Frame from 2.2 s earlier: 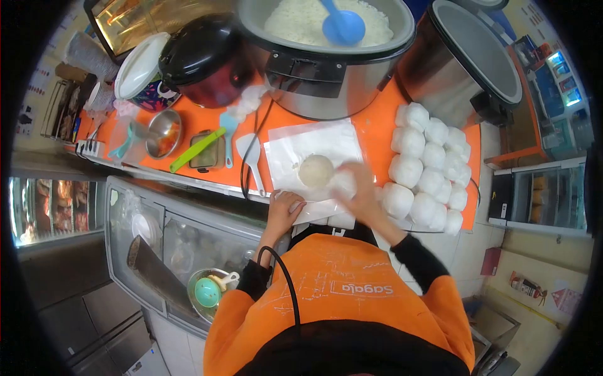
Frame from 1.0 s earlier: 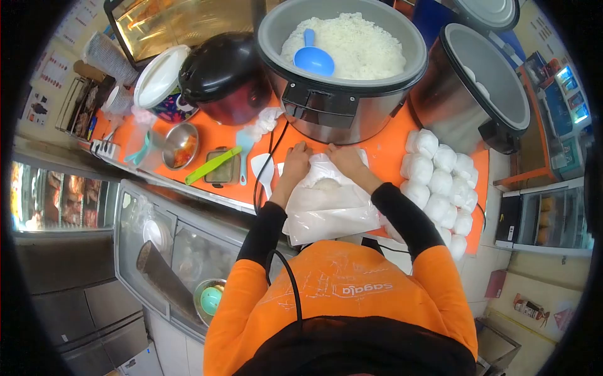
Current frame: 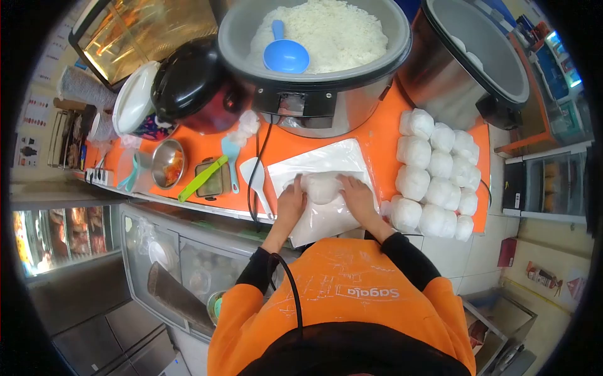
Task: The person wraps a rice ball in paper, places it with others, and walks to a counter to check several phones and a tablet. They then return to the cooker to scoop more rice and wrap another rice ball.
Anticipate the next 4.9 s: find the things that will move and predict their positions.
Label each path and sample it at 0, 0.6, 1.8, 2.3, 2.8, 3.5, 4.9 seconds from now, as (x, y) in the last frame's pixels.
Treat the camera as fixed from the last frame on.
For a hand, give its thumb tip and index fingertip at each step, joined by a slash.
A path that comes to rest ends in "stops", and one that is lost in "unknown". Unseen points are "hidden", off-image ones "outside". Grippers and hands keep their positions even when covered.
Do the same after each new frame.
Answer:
rice ball: (321, 188) (324, 192) (459, 221) hidden hidden hidden hidden
white wrapping paper sheet: (321, 187) (326, 192) (460, 221) hidden hidden hidden hidden
left hand: (304, 195)/(302, 180) (323, 205)/(313, 181) (363, 189)/(377, 178) (329, 184)/(329, 169) (313, 186)/(303, 167) (299, 184)/(289, 170) (294, 187)/(283, 170)
right hand: (343, 194)/(340, 182) (333, 207)/(340, 179) (466, 197)/(481, 191) (368, 169)/(367, 162) (361, 171)/(367, 165) (365, 169)/(368, 165) (368, 165)/(373, 159)

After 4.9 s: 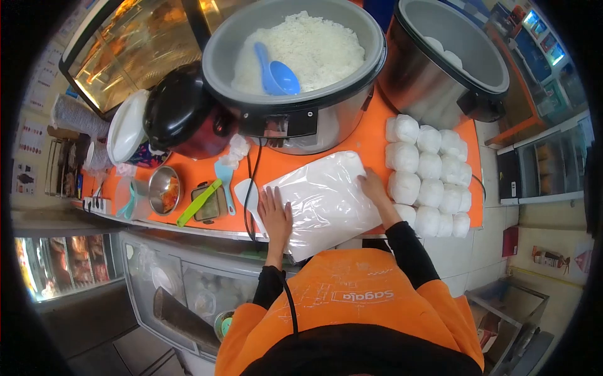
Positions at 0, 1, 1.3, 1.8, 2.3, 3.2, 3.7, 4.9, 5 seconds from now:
blue rice scoop: (279, 77) (279, 77) (279, 77) (298, 78) (312, 39) (291, 65) (307, 87) (324, 195) (318, 205)
rice ball: hidden hidden hidden hidden hidden hidden (299, 89) (319, 198) (316, 207)
left hand: (288, 204)/(276, 189) (291, 213)/(277, 198) (281, 190)/(250, 178) (269, 128)/(274, 119) (281, 129)/(280, 127) (286, 133)/(282, 131) (273, 136)/(281, 130) (321, 235)/(291, 212) unknown
right hand: (358, 175)/(363, 169) (329, 250)/(318, 247) (290, 40)/(279, 45) (301, 62)/(291, 56) (315, 30)/(321, 30) (293, 47)/(311, 47) (295, 56)/(333, 61) (337, 201)/(339, 193) (329, 213)/(328, 196)

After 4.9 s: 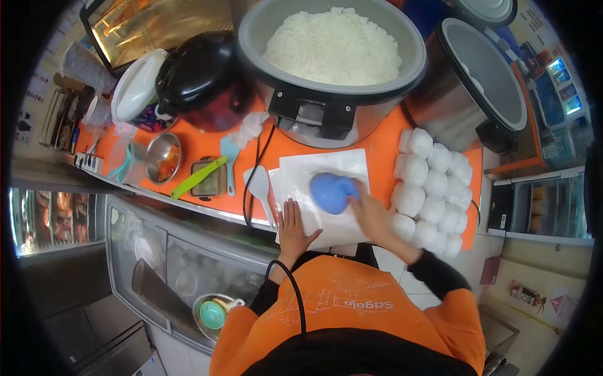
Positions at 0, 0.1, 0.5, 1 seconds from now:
blue rice scoop: (331, 192) (321, 201) (395, 151) (325, 58)
right hand: (347, 200)/(349, 192) (333, 211)/(335, 193) (390, 175)/(402, 155) (340, 226)/(339, 222)

